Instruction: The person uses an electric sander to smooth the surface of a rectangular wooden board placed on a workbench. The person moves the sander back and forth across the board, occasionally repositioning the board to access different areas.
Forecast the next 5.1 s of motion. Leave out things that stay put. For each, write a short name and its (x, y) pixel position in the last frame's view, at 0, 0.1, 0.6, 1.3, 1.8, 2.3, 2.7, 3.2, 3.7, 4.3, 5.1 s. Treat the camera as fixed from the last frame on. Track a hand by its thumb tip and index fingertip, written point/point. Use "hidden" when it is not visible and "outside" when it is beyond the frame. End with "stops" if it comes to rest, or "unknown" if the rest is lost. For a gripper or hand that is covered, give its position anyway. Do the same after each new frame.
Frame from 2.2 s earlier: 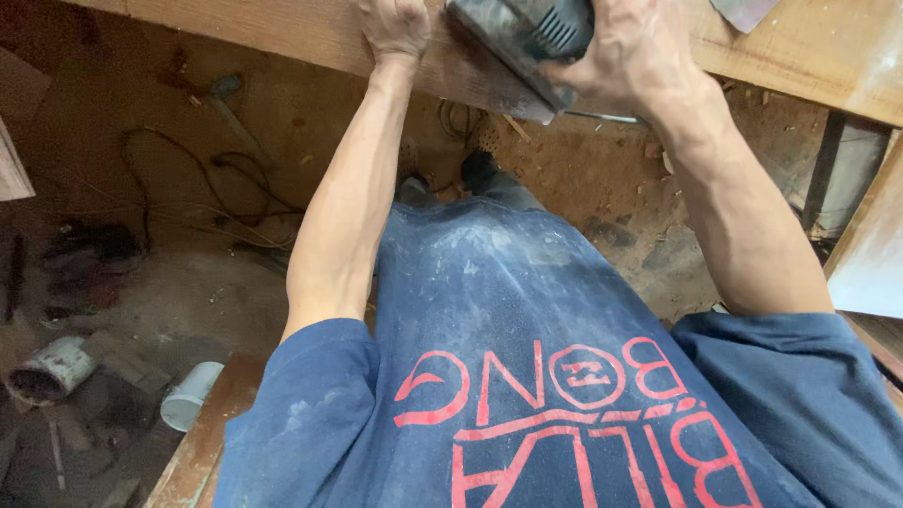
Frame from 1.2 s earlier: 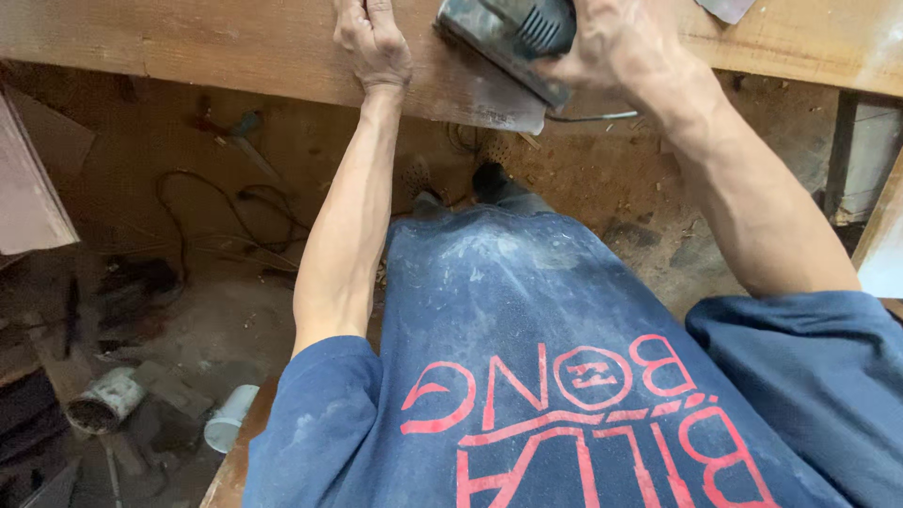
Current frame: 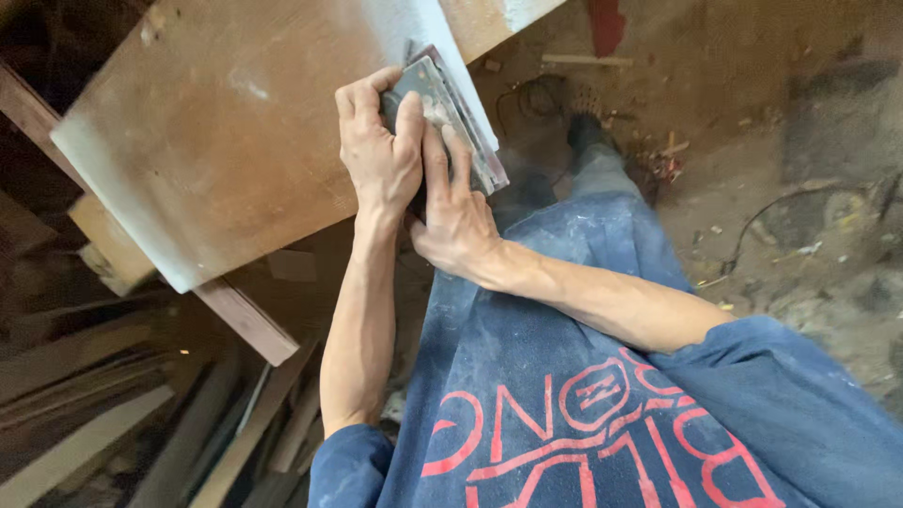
gray electric sander: (435, 130) (440, 122) (443, 124) (448, 129) (450, 127) (438, 107) (433, 110) (422, 87) (439, 99) (400, 46) (426, 35)
left hand: (411, 96)/(394, 72) (414, 95)/(398, 74) (417, 94)/(403, 76) (421, 98)/(409, 85) (426, 84)/(413, 66) (406, 59)/(393, 42) (398, 61)/(384, 49) (386, 25)/(371, 23) (415, 39)/(398, 31) outside outside
right hand: (413, 214)/(438, 123) (413, 212)/(441, 121) (421, 209)/(443, 118) (417, 211)/(451, 120) (417, 206)/(457, 113) (406, 187)/(444, 94) (399, 189)/(436, 96) (395, 160)/(429, 59) (407, 175)/(445, 77) (376, 122)/(396, 7) (449, 94)/outside

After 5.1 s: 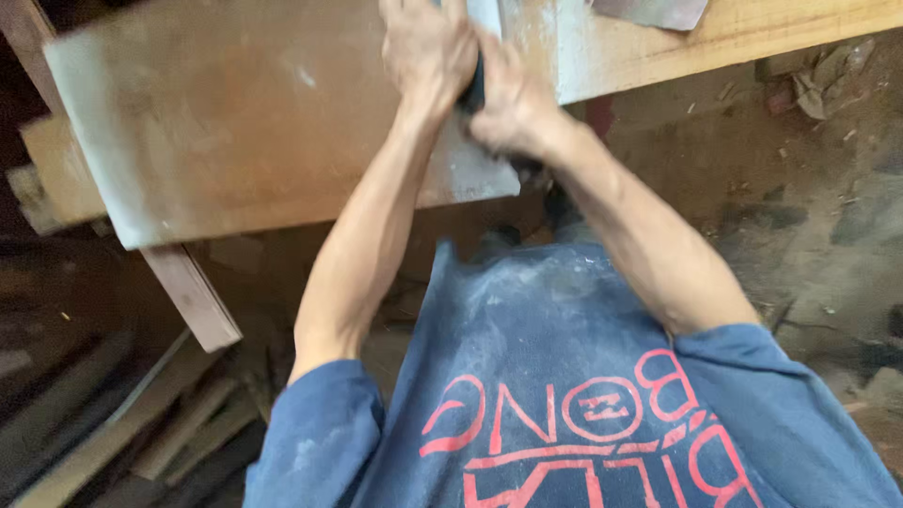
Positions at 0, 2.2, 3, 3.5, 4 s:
gray electric sander: (473, 63) outside (405, 45) outside outside
left hand: outside (397, 139)/(377, 130) (389, 143)/(375, 136) (390, 141)/(378, 135) (398, 140)/(385, 136)
right hand: (479, 116)/(480, 19) outside (419, 78)/outside unknown

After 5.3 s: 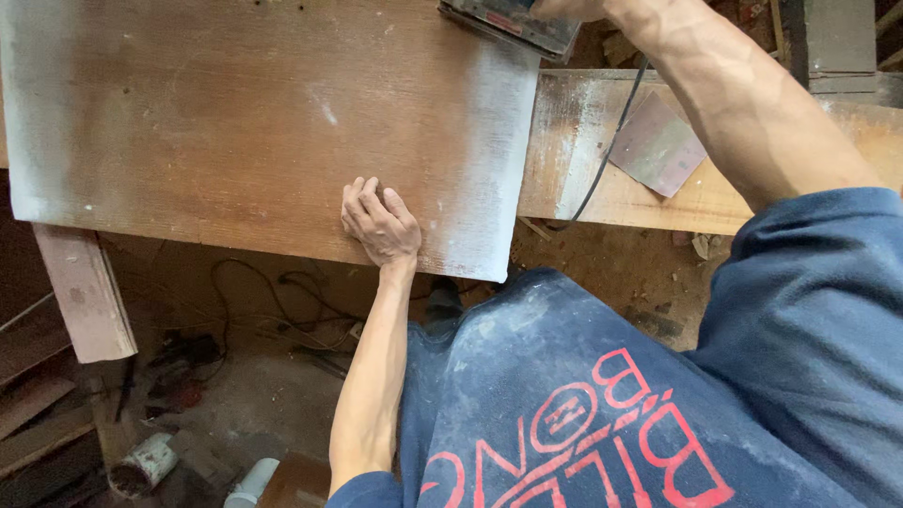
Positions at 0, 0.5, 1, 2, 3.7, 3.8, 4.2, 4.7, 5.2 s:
gray electric sander: hidden hidden (474, 191) (486, 201) hidden (503, 18) (473, 119) (538, 6) outside
left hand: (388, 191)/(374, 181) (391, 188)/(377, 179) (370, 192)/(367, 175) (366, 192)/(370, 174) (416, 189)/(394, 175) (414, 187)/(394, 174) (404, 186)/(393, 172) (397, 188)/(381, 172) (395, 193)/(379, 176)

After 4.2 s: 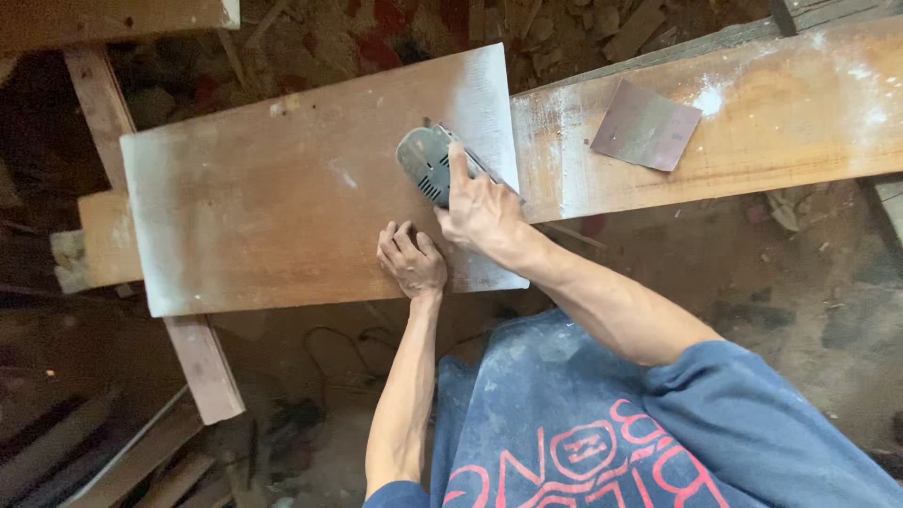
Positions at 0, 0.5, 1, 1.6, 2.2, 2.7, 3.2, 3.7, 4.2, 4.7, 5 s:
gray electric sander: (446, 169) (467, 63) (477, 50) (469, 55) (470, 38) (461, 67) (479, 40) (477, 43) (457, 48) (457, 95) (447, 174)
right hand: (448, 200)/(465, 134) (432, 90)/(478, 26) (437, 72)/(487, 17) (437, 71)/(486, 16) (431, 59)/(488, 5) (426, 85)/(477, 28) (444, 58)/(498, 3) (440, 62)/(489, 5) (430, 58)/outside (453, 124)/(473, 54) (451, 208)/(456, 136)

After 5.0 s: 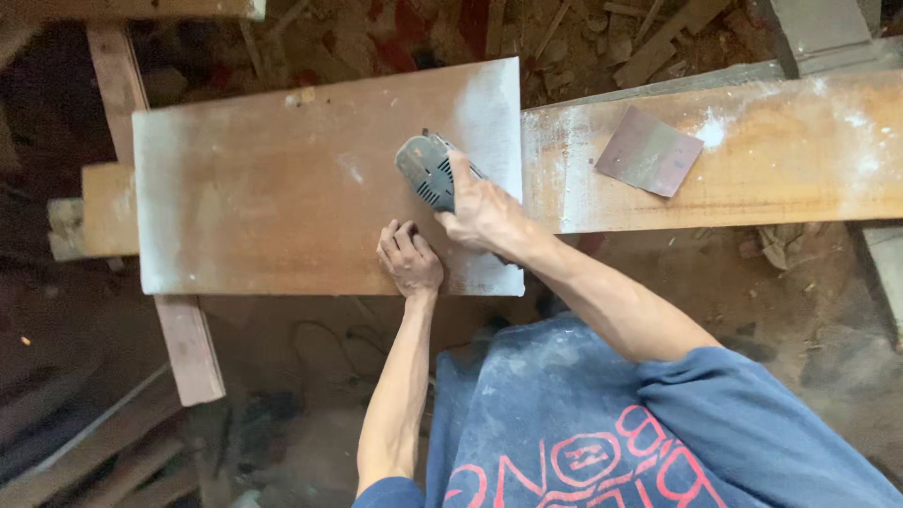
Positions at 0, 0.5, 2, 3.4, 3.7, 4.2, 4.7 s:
gray electric sander: (443, 176) (507, 105) (486, 243) (498, 65) (491, 109) (486, 118) (499, 55)
left hand: (415, 235)/(410, 225) (428, 228)/(417, 219) (456, 218)/(457, 204) (499, 239)/(477, 217) (481, 235)/(456, 214) stops
right hand: (443, 209)/(455, 140) (500, 89)/(510, 95) (522, 265)/(492, 210) (496, 86)/(517, 59) (488, 142)/(504, 82) (472, 156)/(506, 99) (459, 74)/(516, 25)

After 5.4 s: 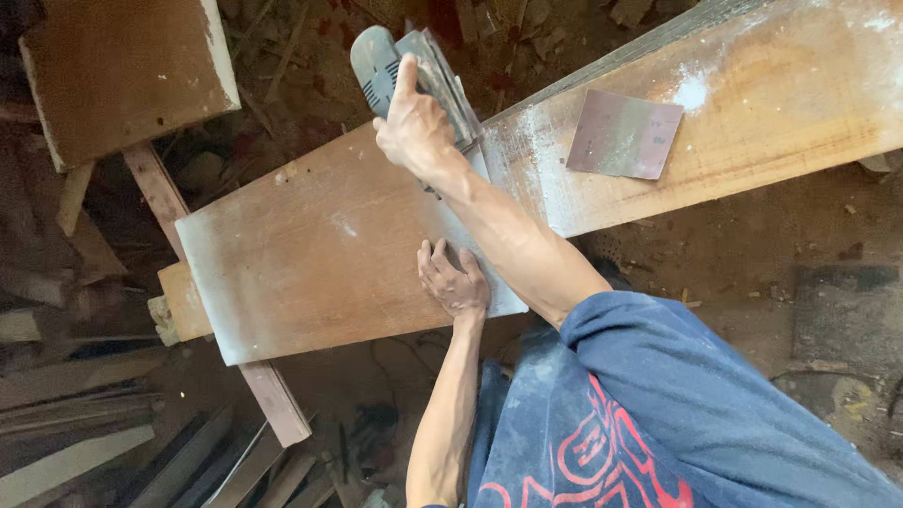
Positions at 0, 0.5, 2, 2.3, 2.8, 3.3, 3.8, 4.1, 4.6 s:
gray electric sander: (413, 90) (415, 87) (462, 267) (459, 270) (463, 284) (455, 267) (453, 282) (441, 255) (452, 288)
left hand: (465, 252)/(441, 242) (464, 252)/(441, 243) (440, 261)/(414, 224) (434, 263)/(406, 228) (438, 281)/(411, 247) (431, 261)/(403, 226) (424, 276)/(398, 246) (412, 240)/(386, 211) (425, 282)/(391, 257)
right hand: (379, 122)/(418, 53) (388, 121)/(422, 50) (429, 329)/(469, 260) (437, 340)/(466, 263) (434, 349)/(469, 280) (424, 331)/(462, 263) (428, 341)/(458, 274) (424, 315)/(450, 244) (446, 351)/(455, 274)

